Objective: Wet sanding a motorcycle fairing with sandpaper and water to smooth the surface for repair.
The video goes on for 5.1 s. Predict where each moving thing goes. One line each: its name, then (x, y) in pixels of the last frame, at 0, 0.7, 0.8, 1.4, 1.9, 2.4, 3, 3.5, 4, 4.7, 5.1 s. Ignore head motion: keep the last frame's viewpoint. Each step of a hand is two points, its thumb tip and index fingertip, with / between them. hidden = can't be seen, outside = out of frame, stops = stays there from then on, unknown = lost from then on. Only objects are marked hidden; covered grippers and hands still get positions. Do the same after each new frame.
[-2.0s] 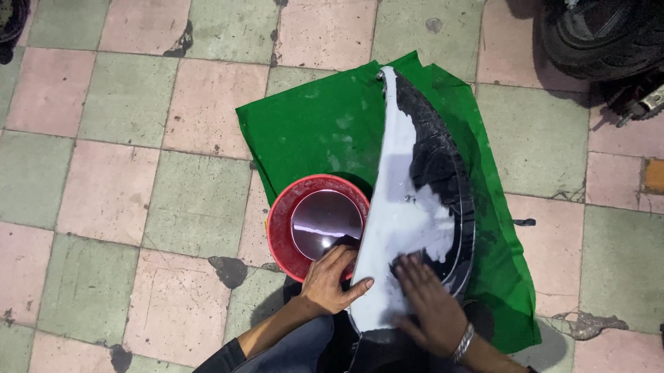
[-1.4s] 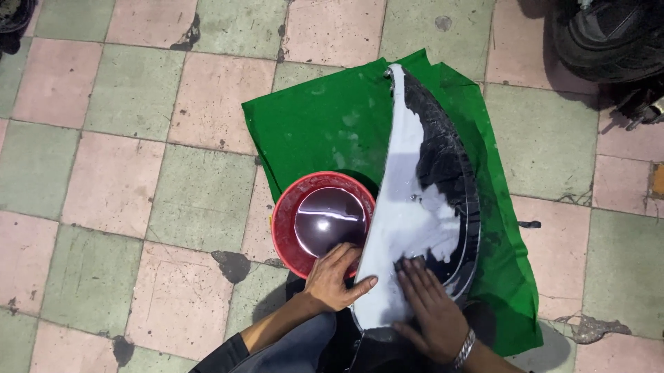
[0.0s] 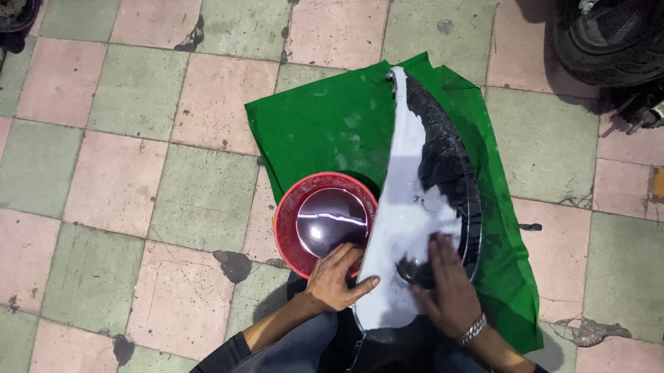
small dark piece of sandpaper: (440, 247) (438, 252) (411, 272) (432, 252) (415, 266) (434, 252) (438, 245) (413, 270) (437, 248) (439, 241) (442, 242)
right hand: (413, 286)/(432, 241) (412, 296)/(429, 250) (393, 334)/(399, 282) (409, 299)/(425, 249) (401, 320)/(402, 273) (410, 298)/(425, 252) (415, 288)/(429, 244) (394, 333)/(401, 278) (418, 292)/(429, 248) (417, 283)/(434, 237) (417, 285)/(434, 239)

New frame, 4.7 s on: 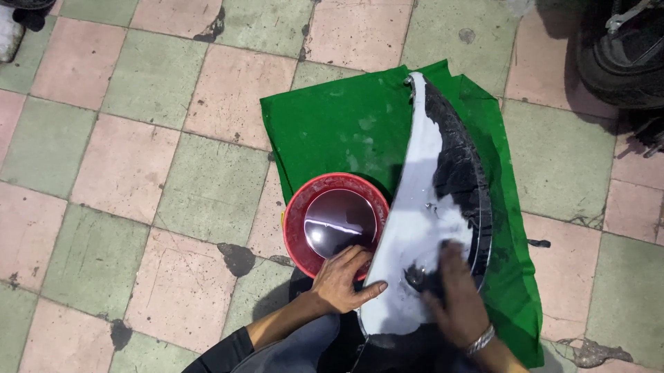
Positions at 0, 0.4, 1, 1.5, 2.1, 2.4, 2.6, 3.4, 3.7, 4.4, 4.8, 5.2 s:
small dark piece of sandpaper: (450, 252) (453, 253) (447, 256) (443, 262) (457, 252) (451, 257) (424, 278) (442, 264) (428, 273) (421, 280) (435, 265) (446, 255)
right hand: (425, 292)/(445, 247) (424, 294)/(445, 249) (421, 298)/(438, 254) (413, 314)/(432, 264) (429, 292)/(450, 248) (425, 298)/(443, 255) (403, 337)/(412, 287) (417, 308)/(433, 262) (411, 323)/(417, 279) (406, 332)/(408, 287) (416, 311)/(424, 265) (428, 297)/(435, 256)

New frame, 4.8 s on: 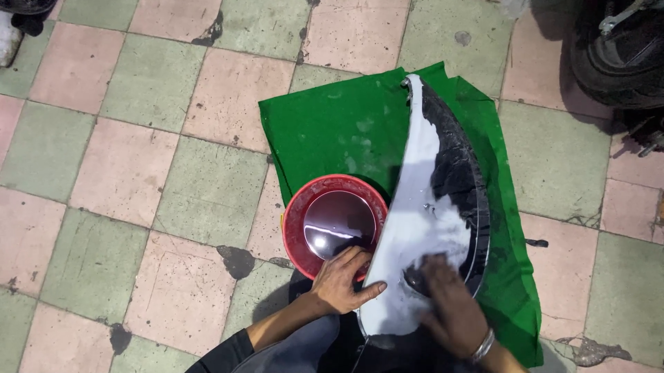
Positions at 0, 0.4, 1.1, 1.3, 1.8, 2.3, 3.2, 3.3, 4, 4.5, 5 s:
small dark piece of sandpaper: (434, 265) (444, 256) (444, 259) (423, 275) (432, 266) (420, 276) (420, 288) (419, 286) (425, 274) (414, 298) (426, 301)
left hand: (384, 286)/(372, 264) (384, 285)/(372, 265) (384, 286)/(372, 265) (383, 286)/(371, 265) (384, 286)/(373, 264) (382, 287)/(363, 270) (381, 309)/(396, 255) (377, 311)/(395, 253) (386, 305)/(393, 234) (344, 266)/(346, 229) (333, 273)/(332, 245)
right hand: (416, 311)/(423, 266) (427, 297)/(433, 256) (419, 309)/(436, 263) (402, 336)/(411, 286) (415, 317)/(423, 273) (411, 335)/(410, 286) (387, 312)/(411, 280) (381, 310)/(410, 282) (391, 302)/(416, 268) (402, 331)/(400, 310) (422, 308)/(420, 299)

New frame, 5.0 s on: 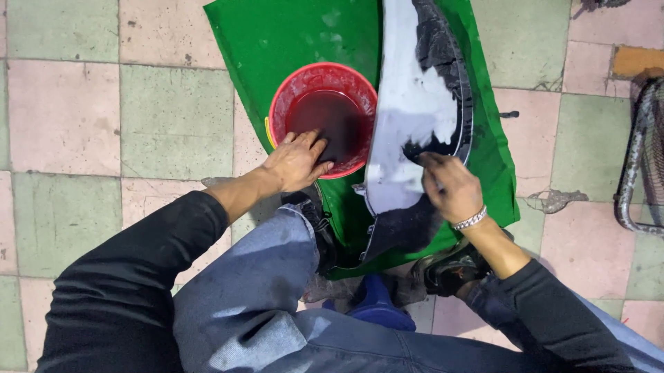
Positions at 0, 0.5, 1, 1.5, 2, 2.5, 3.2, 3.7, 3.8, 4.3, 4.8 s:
small dark piece of sandpaper: (426, 163) (330, 124) (330, 139) (451, 108) (435, 129) (406, 147) (416, 143) (413, 152) (417, 143) (413, 151) (417, 145)
left hand: (332, 166)/(325, 143) (332, 167)/(321, 164) (331, 169)/(318, 170) (360, 127)/(358, 100) (388, 178)/(406, 107) (383, 185)/(405, 108) stops
right hand: (424, 171)/(421, 162) (332, 126)/(333, 129) (329, 140)/(334, 142) (455, 125)/(452, 101) (407, 152)/(427, 122) (376, 185)/(392, 146) (385, 170)/(403, 135) (374, 183)/(400, 147) (385, 168)/(403, 137) (379, 184)/(400, 149) (391, 174)/(403, 141)

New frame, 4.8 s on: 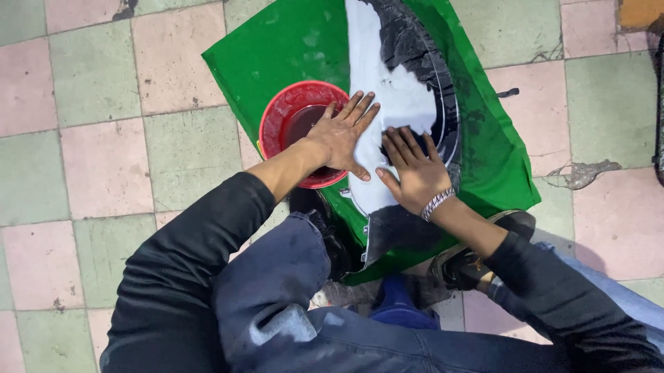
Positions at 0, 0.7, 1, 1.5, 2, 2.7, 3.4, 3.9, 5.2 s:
small dark piece of sandpaper: (397, 139) (401, 130) (401, 130) (409, 125) (398, 135) (407, 127) (395, 138) (422, 125) (435, 123)
right hand: (376, 171)/(384, 137) (376, 161)/(387, 125) (372, 159)/(388, 129) (381, 151)/(397, 123) (368, 175)/(382, 145) (375, 161)/(393, 132) (370, 180)/(377, 143) (399, 156)/(417, 124) (408, 147)/(427, 116)

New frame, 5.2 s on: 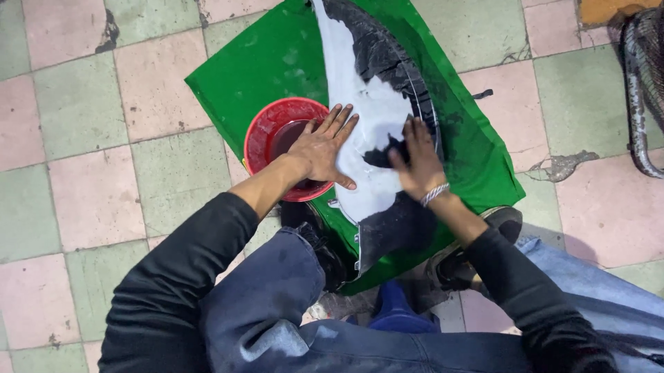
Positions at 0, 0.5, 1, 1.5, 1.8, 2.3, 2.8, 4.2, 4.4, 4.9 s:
small dark piece of sandpaper: (414, 128) (403, 143) (402, 141) (407, 130) (407, 131) (402, 142) (401, 146) (399, 137) (398, 142) (403, 124)
left hand: (358, 190)/(356, 117) (373, 191)/(366, 117) stops
right hand: (390, 154)/(406, 123) (372, 173)/(395, 138) (367, 167)/(393, 136) (378, 150)/(402, 125) (377, 152)/(402, 126) (366, 165)/(394, 136) (364, 173)/(394, 144) (369, 162)/(391, 130) (363, 173)/(384, 143) (381, 145)/(395, 119)

